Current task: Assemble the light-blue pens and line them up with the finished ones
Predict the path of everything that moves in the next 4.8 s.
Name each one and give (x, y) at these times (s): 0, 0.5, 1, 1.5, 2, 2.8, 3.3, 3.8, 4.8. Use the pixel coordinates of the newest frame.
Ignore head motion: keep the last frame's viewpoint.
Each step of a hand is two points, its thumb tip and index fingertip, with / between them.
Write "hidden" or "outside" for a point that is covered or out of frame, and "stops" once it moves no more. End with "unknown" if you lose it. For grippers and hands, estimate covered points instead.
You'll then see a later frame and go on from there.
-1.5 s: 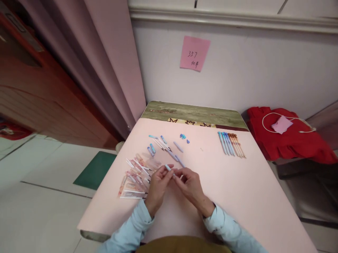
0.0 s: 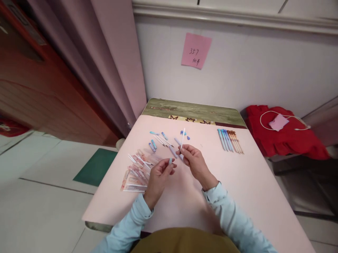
light-blue pen barrel: (170, 162) (174, 165) (175, 169) (197, 161) hidden hidden hidden hidden hidden
white pen refill: (182, 139) (180, 148) (172, 155) (190, 151) hidden hidden hidden hidden hidden
left hand: (174, 164)/(175, 160) (179, 167)/(182, 162) (178, 165)/(178, 161) (183, 168)/(181, 164) (162, 155)/(161, 155) (155, 155)/(154, 155) (158, 153)/(157, 153) (145, 148)/(145, 148) (156, 141)/(152, 143)
right hand: (181, 149)/(178, 148) (178, 158)/(177, 158) (184, 168)/(182, 166) (199, 165)/(199, 165) (186, 151)/(186, 153) (175, 143)/(174, 144) (191, 144)/(190, 145) (180, 144)/(180, 145) (186, 148)/(186, 149)

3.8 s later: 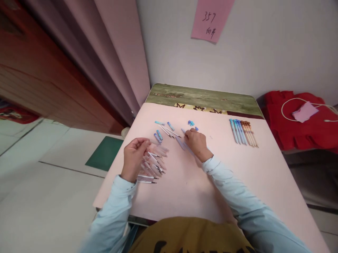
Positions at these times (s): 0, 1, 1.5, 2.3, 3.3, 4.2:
light-blue pen top section: (157, 138) (158, 139) (184, 145) (188, 161) (196, 160) (200, 156)
left hand: (150, 140)/(150, 140) (161, 131)/(157, 132) (183, 141)/(181, 144) (183, 157)/(183, 158) (188, 157)/(190, 158) (189, 158)/(194, 155)
right hand: (187, 135)/(187, 136) (194, 140)/(193, 141) (183, 150)/(184, 148) (192, 169)/(191, 161) (201, 166)/(199, 161) (209, 161)/(207, 158)

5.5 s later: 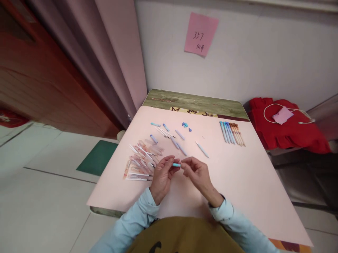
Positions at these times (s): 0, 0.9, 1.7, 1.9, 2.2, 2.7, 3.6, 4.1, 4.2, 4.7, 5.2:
light-blue pen top section: (176, 165) (159, 158) (161, 151) (161, 154) (163, 159) (187, 179) (211, 187) (207, 183) (205, 183) (189, 168) (185, 156)
left hand: (174, 159)/(174, 159) (155, 155)/(156, 153) (158, 146)/(159, 147) (158, 148)/(159, 149) (162, 155)/(161, 154) (183, 171)/(182, 173) (203, 175)/(207, 180) (200, 174)/(204, 178) (197, 174)/(200, 177) (182, 163)/(185, 163) (180, 154)/(181, 153)
right hand: (183, 162)/(182, 161) (169, 134)/(169, 136) (170, 155)/(169, 157) (170, 157)/(167, 157) (172, 164)/(171, 163) (188, 183)/(186, 178) (221, 203)/(219, 200) (217, 199)/(212, 196) (214, 198)/(210, 195) (208, 138)/(209, 138) (200, 160)/(200, 160)

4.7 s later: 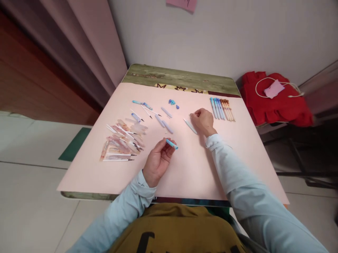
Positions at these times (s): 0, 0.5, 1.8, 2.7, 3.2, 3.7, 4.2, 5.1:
light-blue pen barrel: (191, 128) (191, 128) (193, 128) (193, 147) (185, 145) stops
white pen refill: (184, 119) (184, 119) (184, 121) (176, 140) hidden hidden hidden hidden
light-blue pen top section: (172, 144) (166, 133) (165, 136) (168, 136) stops
left hand: (164, 140)/(166, 139) (162, 131)/(162, 129) (160, 131)/(162, 133) (161, 132)/(163, 134) (167, 135)/(165, 133) (169, 135)/(169, 134) stops
right hand: (194, 115)/(195, 115) (180, 132)/(182, 133) (193, 132)/(194, 131) (194, 149)/(192, 146) (186, 148)/(186, 145) (183, 147)/(185, 146) (183, 149)/(186, 147) (184, 148)/(186, 149)

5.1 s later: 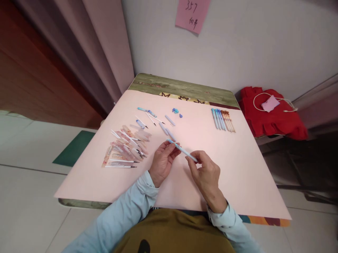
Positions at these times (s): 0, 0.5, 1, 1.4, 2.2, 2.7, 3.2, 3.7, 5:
light-blue pen barrel: (189, 155) (182, 155) (185, 167) (161, 165) (183, 149) (175, 145) (174, 145) (179, 150) (177, 153)
light-blue pen top section: (175, 145) (174, 143) (179, 146) (155, 142) (186, 132) (179, 130) (177, 130) (183, 137) (180, 138)
left hand: (176, 145)/(174, 143) (179, 147)/(180, 149) (182, 150)/(185, 154) (162, 149)/(163, 147) (186, 137)/(189, 135) (178, 135)/(180, 131) (177, 137)/(180, 130) (183, 138)/(187, 138) (180, 136)/(185, 142)
right hand: (189, 157)/(191, 158) (186, 158)/(183, 163) (184, 161)/(179, 168) (185, 150)/(184, 152) (187, 132)/(187, 131) (183, 133)/(182, 132) (185, 130)/(184, 128) (185, 130)/(183, 133) (182, 135)/(179, 137)

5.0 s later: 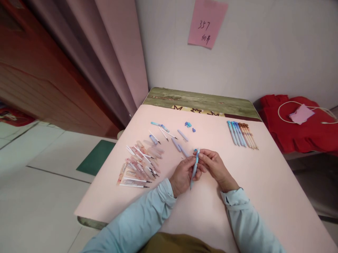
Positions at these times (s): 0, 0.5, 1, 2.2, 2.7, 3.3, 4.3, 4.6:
light-blue pen barrel: (194, 176) (194, 175) (196, 174) (186, 180) (190, 190) (183, 179) stops
light-blue pen top section: (197, 159) (197, 158) (199, 157) (188, 161) (201, 171) (183, 157) (186, 160) (186, 160)
tiny white clicker piece: (199, 150) (199, 150) (201, 149) (203, 149) (204, 149) (186, 135) (200, 137) hidden
left hand: (197, 157)/(203, 163) (198, 157)/(201, 160) (193, 155)/(201, 157) (189, 161)/(191, 162) (200, 174)/(202, 173) (185, 162)/(186, 161) (187, 161)/(191, 159) (187, 162)/(192, 160)
right hand: (199, 155)/(195, 156) (200, 155)/(198, 158) (202, 152)/(197, 153) (206, 147)/(206, 148) (207, 148)/(203, 146) (186, 136)/(186, 137) (201, 141)/(201, 137) (203, 139)/(203, 139)

